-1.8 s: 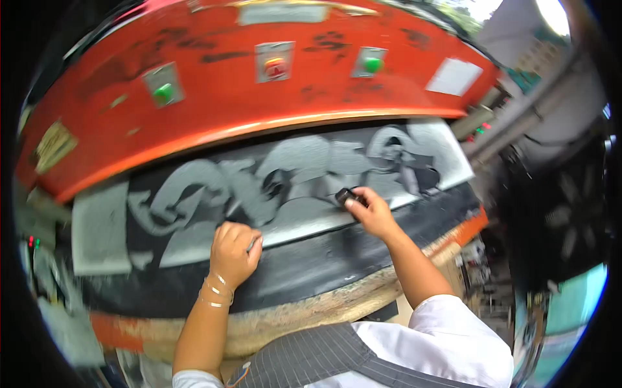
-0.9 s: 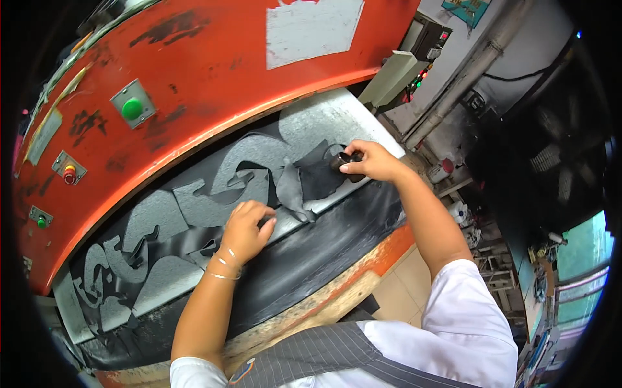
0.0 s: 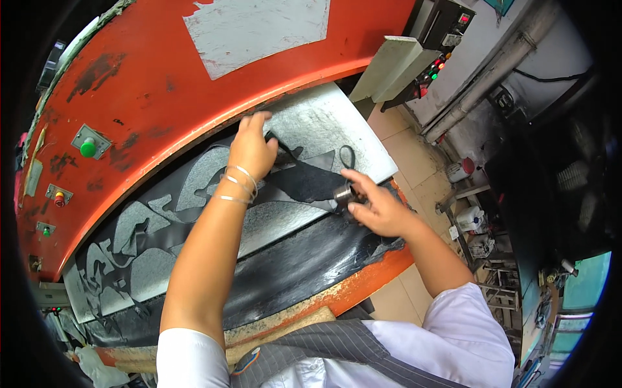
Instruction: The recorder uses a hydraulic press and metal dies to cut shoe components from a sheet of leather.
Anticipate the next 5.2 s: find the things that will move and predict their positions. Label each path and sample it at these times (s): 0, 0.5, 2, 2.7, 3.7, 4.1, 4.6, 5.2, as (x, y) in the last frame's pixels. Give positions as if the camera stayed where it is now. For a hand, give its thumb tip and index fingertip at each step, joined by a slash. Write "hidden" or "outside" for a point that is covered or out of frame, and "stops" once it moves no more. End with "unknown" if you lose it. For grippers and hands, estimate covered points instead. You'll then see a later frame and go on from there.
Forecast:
small curved metal cutting die: (346, 196) (334, 191) (336, 134) (329, 138) (335, 134) (331, 131) (327, 128) (323, 125)
black leather sheet with cutouts: (199, 218) (202, 212) (213, 206) (215, 210) stops
left hand: (271, 140)/(268, 117) (275, 191)/(283, 181) (296, 161)/(289, 161) (277, 165)/(269, 145) (92, 252)/(84, 256) (69, 263)/(63, 261) (237, 309)/(233, 303) (293, 175)/(298, 158)
right hand: (352, 210)/(345, 175) (338, 207)/(327, 181) (337, 146)/(341, 128) (332, 158)/(341, 137) (206, 198)/(203, 164) (125, 193)/(128, 171) (273, 311)/(271, 286) (316, 137)/(332, 129)

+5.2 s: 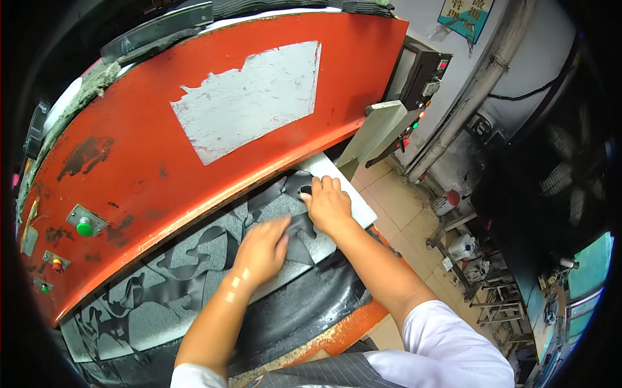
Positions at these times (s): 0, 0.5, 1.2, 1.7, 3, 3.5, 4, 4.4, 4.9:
small curved metal cutting die: (306, 191) (337, 171) (301, 188) (297, 192) (297, 185) (296, 187) (284, 206) (277, 202) hidden
left hand: (281, 241)/(283, 223) (290, 220)/(294, 203) (261, 242)/(256, 225) (61, 292)/(55, 300) (270, 270)/(267, 264) (274, 229)/(257, 205) (278, 224)/(264, 205) (209, 255)/(197, 241) (66, 314)/(53, 308)
right hand: (299, 199)/(314, 188) (331, 178)/(339, 166) (314, 199)/(315, 173) (112, 263)/(109, 228) (289, 191)/(311, 181) (303, 191)/(298, 173) (297, 213)/(287, 188) (294, 201)/(301, 173) (112, 263)/(112, 244)

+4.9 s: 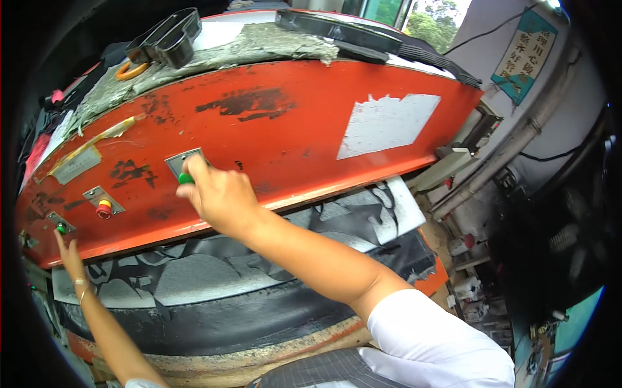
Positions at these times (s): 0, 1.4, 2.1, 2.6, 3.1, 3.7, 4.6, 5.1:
small curved metal cutting die: hidden (370, 182) (342, 240) (352, 226) (352, 226) (352, 226) (359, 224) (352, 223)
left hand: (69, 242)/(54, 231) (312, 255)/(313, 247) (315, 249)/(315, 241) (159, 242)/(145, 232) (90, 262)/(75, 246) (242, 334)/(237, 331) (341, 262)/(338, 247) (349, 262)/(345, 250)
right hand: (183, 197)/(193, 179) (369, 188)/(373, 179) (343, 251)/(349, 231) (310, 252)/(322, 224) (214, 244)/(226, 229) (283, 339)/(278, 323) (364, 225)/(348, 220) (356, 228)/(346, 209)

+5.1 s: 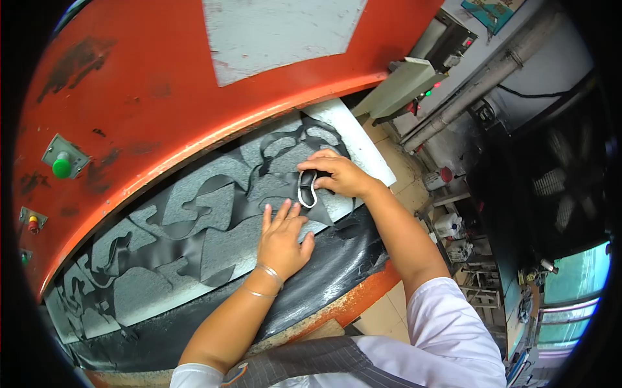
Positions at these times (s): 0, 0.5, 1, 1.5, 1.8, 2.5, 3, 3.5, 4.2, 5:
small curved metal cutting die: (307, 188) hidden hidden hidden (310, 159) (396, 145) (215, 238) (226, 238) (232, 230) (239, 221)
left hand: (311, 234)/(305, 219) (118, 263)/(101, 256) (53, 276)/(45, 272) (238, 325)/(229, 320) (248, 327)/(243, 325) (224, 257)/(218, 250) (209, 253)/(199, 241) (186, 249)/(167, 235) (153, 340)/(143, 338) (216, 302)/(210, 287)
right hand: (316, 188)/(300, 167) (269, 237)/(258, 202) (112, 208)/(117, 187) (288, 309)/(271, 291) (315, 284)/(296, 269) (379, 157)/(382, 141) (235, 249)/(215, 223) (249, 240)/(235, 202) (244, 333)/(241, 306) (247, 232)/(248, 204)

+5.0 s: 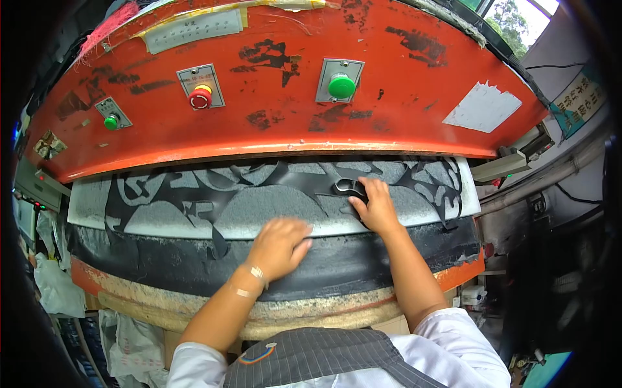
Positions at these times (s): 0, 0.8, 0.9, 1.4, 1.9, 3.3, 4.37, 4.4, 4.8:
small curved metal cutting die: (351, 189) (316, 190) (316, 185) hidden hidden (251, 203) (244, 184) (244, 184) (241, 177)
left hand: (304, 245)/(303, 231) (288, 201)/(291, 186) (271, 189)/(270, 174) (108, 156)/(112, 175) (283, 310)/(280, 307) (239, 211)/(238, 200) (210, 306)/(209, 302) stops
right hand: (351, 201)/(362, 179) (322, 205)/(324, 176) (325, 202)/(334, 168) (352, 129)/(368, 127) (331, 207)/(340, 194) (267, 218)/(269, 192) (328, 160)/(343, 146) (309, 167)/(321, 153) (259, 184)/(273, 168)

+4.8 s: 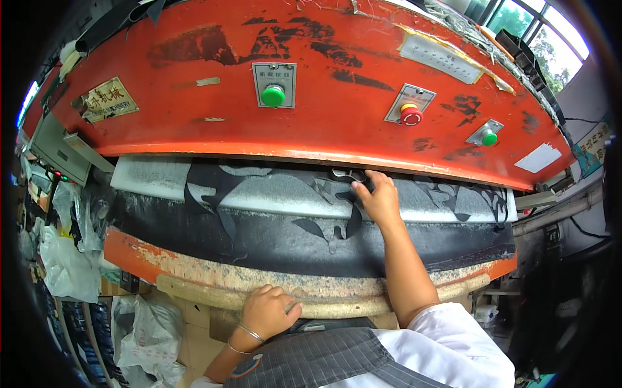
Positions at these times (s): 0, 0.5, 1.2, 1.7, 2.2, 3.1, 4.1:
small curved metal cutting die: (348, 175) (378, 191) (304, 196) (301, 180) (305, 197) (311, 225) (193, 254)
left hand: (296, 303)/(291, 301) (294, 200)/(293, 192) (287, 202)/(288, 185) (312, 120)/(307, 125) (264, 307)/(258, 308) (258, 292)/(262, 276) (204, 275)/(195, 267)
right hand: (356, 185)/(368, 172) (369, 199)/(379, 187) (312, 213)/(320, 187) (505, 128)/(517, 133) (428, 175)/(439, 159) (313, 238)/(331, 223) (209, 271)/(213, 262)

